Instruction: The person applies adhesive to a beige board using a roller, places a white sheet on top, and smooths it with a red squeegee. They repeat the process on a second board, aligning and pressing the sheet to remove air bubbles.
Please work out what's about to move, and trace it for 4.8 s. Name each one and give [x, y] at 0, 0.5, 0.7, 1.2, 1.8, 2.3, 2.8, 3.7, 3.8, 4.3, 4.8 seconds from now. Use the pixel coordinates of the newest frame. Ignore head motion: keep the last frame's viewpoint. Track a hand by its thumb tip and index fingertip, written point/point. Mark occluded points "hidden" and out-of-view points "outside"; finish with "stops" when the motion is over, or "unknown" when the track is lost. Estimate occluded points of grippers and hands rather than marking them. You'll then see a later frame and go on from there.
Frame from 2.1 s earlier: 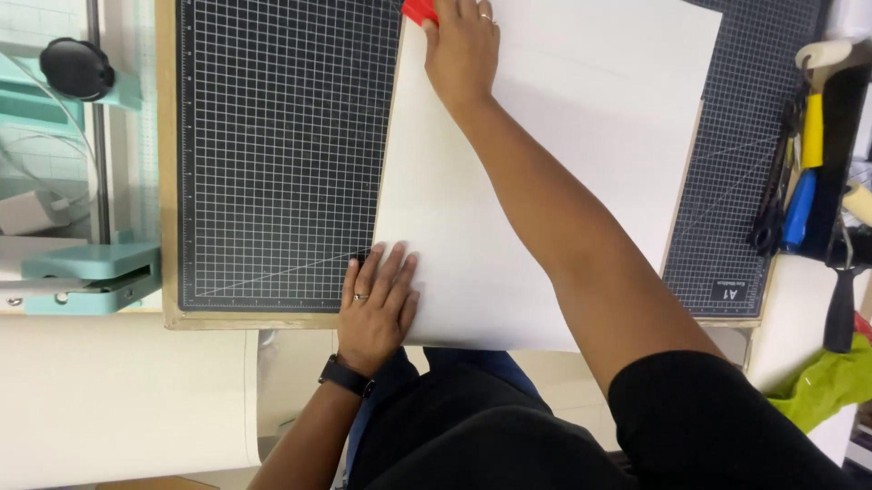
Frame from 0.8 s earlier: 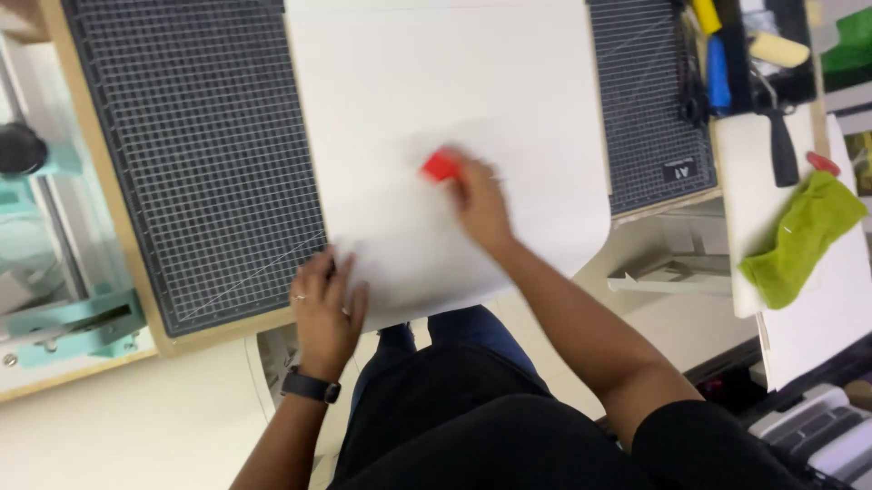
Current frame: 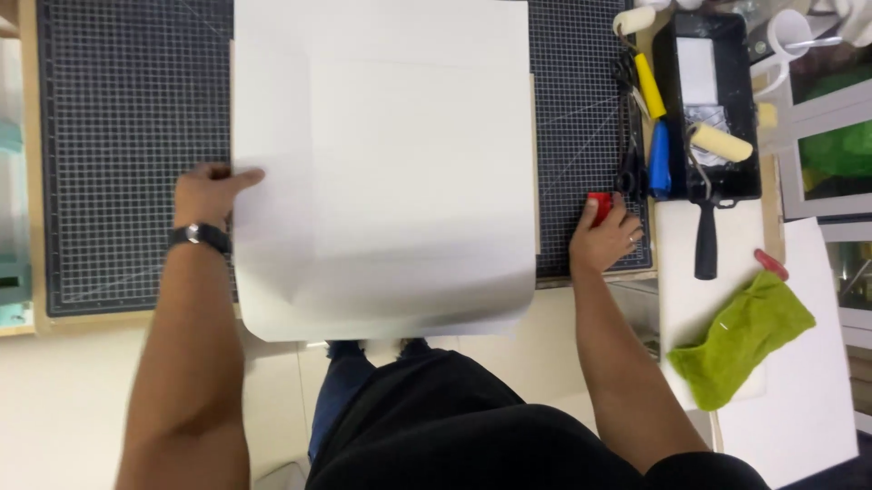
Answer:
large white sheet with beige board attached: [384, 157] [362, 147] [351, 143] [316, 129] [337, 156] [362, 140] [352, 137] stops
small beige board panel: hidden hidden hidden hidden hidden outside outside [394, 69] [373, 68] [332, 94] [366, 123]
small beige board panel: hidden hidden hidden hidden hidden hidden hidden [370, 56] [407, 115] [428, 124] [490, 120]
small beige board panel: hidden hidden hidden hidden hidden hidden hidden hidden hidden [414, 142] [443, 129]
right hand: [594, 198]/[619, 197] [592, 197]/[619, 193] [593, 196]/[619, 193] [582, 198]/[604, 188] [583, 195]/[605, 186] [586, 193]/[606, 188] [589, 187]/[611, 184] [444, 149]/[449, 142] [431, 147]/[448, 142] [460, 171]/[478, 157] [511, 176]/[519, 171]

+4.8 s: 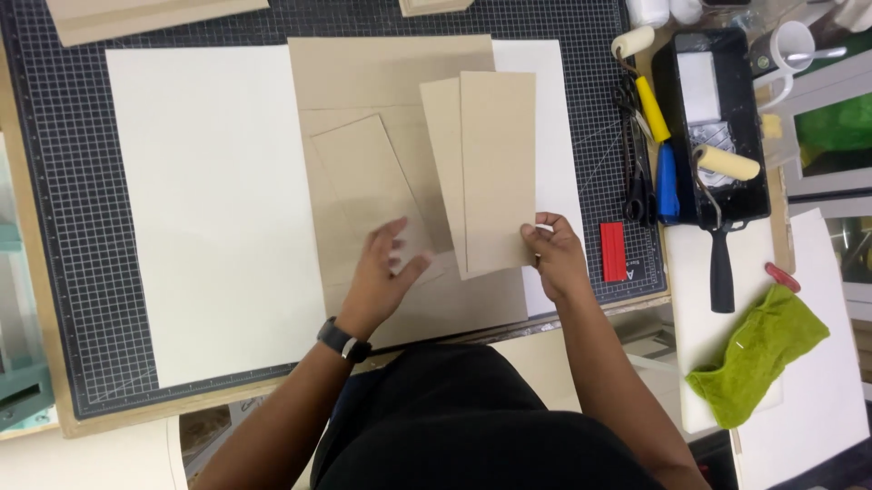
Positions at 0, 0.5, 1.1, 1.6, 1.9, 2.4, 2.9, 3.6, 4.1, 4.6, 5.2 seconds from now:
paint roller with black handle: [718, 223] [718, 223] [718, 223] [718, 223] [718, 223] [720, 225] [741, 223] [723, 141] [764, 139] [772, 181] [768, 193]
small beige board panel: [377, 204] [377, 204] [376, 208] [400, 210] stops
small beige board panel: [497, 170] [509, 166] [448, 182] [463, 198] stops
small beige board panel: [447, 170] [388, 3] outside outside outside outside hidden hidden hidden hidden hidden
left hand: [429, 257]/[407, 222] [351, 17]/[347, 6] [397, 255]/[372, 211] [422, 251]/[408, 205] [456, 260]/[452, 209] [456, 260]/[449, 207] [564, 255]/[565, 218] [676, 271]/[708, 238] [685, 265]/[693, 247] [692, 267]/[694, 253] [687, 267]/[689, 257]
right hand: [525, 229]/[531, 221] [528, 221]/[538, 216] [476, 227]/[494, 196] [484, 245]/[508, 217] [482, 241]/[507, 211] [692, 241]/[741, 219] [756, 262]/[756, 241] [742, 171]/[733, 151] [801, 163]/[789, 146] [822, 200]/[794, 187] [826, 202]/[797, 197]

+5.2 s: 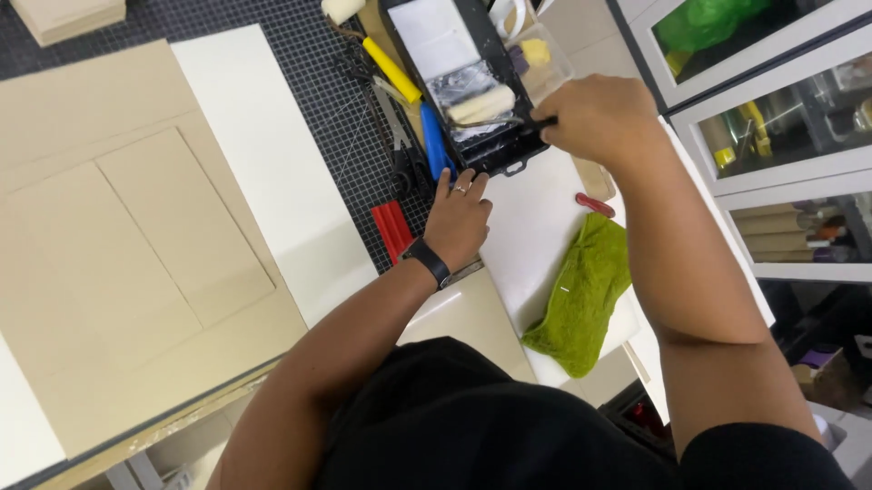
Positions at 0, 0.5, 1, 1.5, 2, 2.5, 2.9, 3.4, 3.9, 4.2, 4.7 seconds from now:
paint roller with black handle: [518, 122] [493, 97] [503, 91] [120, 261] [107, 374] [62, 357] [19, 313] outside outside outside [51, 403]
left hand: [483, 222]/[484, 211] [479, 217]/[484, 211] [462, 241]/[467, 210] [239, 341]/[218, 302] [248, 358]/[213, 308] [250, 369]/[225, 317] [243, 374]/[226, 320] [244, 372]/[228, 321] [244, 370]/[234, 325] [243, 375]/[230, 327] [115, 428]/[101, 395]
right hand: [550, 118]/[534, 119] [523, 106]/[513, 89] [529, 119]/[520, 91] [222, 299]/[203, 266] [165, 413]/[167, 364] [124, 403]/[134, 351] [94, 355]/[100, 309] [62, 361]/[73, 316] [33, 333]/[33, 292] [37, 325]/[35, 284] [120, 458]/[129, 404]

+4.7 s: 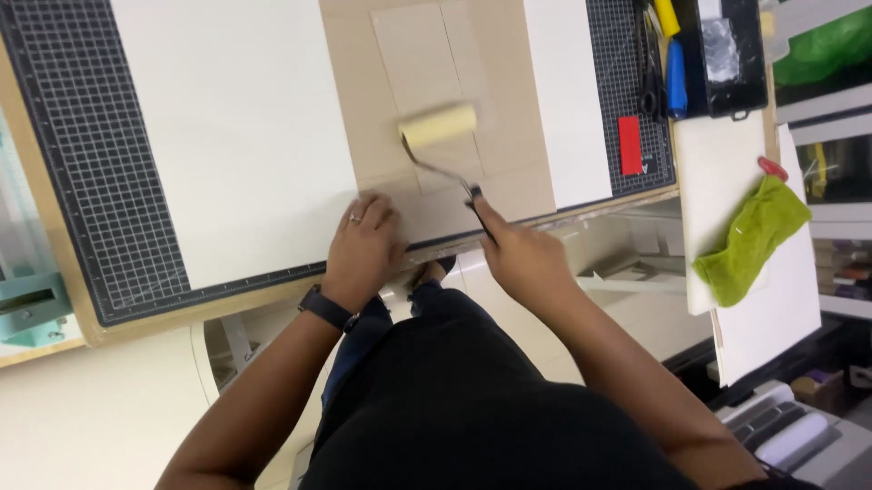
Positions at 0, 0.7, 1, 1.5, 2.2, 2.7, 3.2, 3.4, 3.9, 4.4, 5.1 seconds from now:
paint roller with black handle: [461, 181] [448, 151] [430, 107] [530, 199] [531, 122] [513, 47] [521, 71] [560, 193] [562, 188] [504, 46] [509, 168]
right hand: [488, 244]/[481, 207] [468, 203]/[459, 171] [451, 175]/[442, 134] [556, 252]/[548, 218] [551, 173]/[543, 143] [541, 101]/[527, 69] [539, 131]/[531, 96] [582, 247]/[570, 212] [586, 250]/[573, 215] [529, 109]/[514, 70] [531, 220]/[520, 189]

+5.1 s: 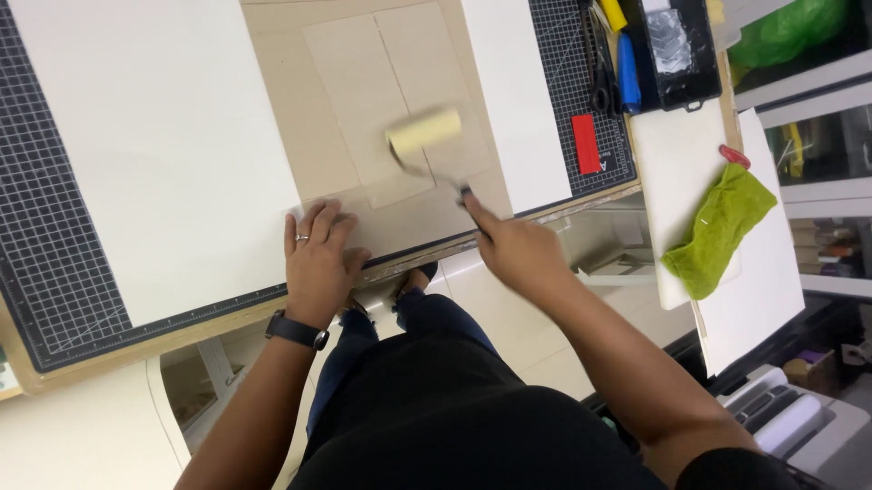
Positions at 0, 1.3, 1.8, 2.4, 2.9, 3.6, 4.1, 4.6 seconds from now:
paint roller with black handle: [452, 181] [523, 205] [697, 93] [681, 105] stops
small beige board panel: [436, 93] [436, 93] [436, 93] [427, 113] [470, 145] [485, 130] [647, 19] [539, 56]
left hand: [366, 252]/[354, 220] [365, 251]/[354, 217] [397, 119]/[389, 98] [419, 33]/[410, 2] [484, 155]/[517, 67] [505, 184]/[574, 141] [681, 20]/outside [524, 2]/outside
right hand: [480, 232]/[468, 201] [569, 261]/[559, 222] [712, 126]/[716, 101] [497, 204]/[486, 201] [539, 208]/[522, 212] [585, 191]/[597, 186] [641, 80]/[666, 0] [542, 73]/[556, 24]

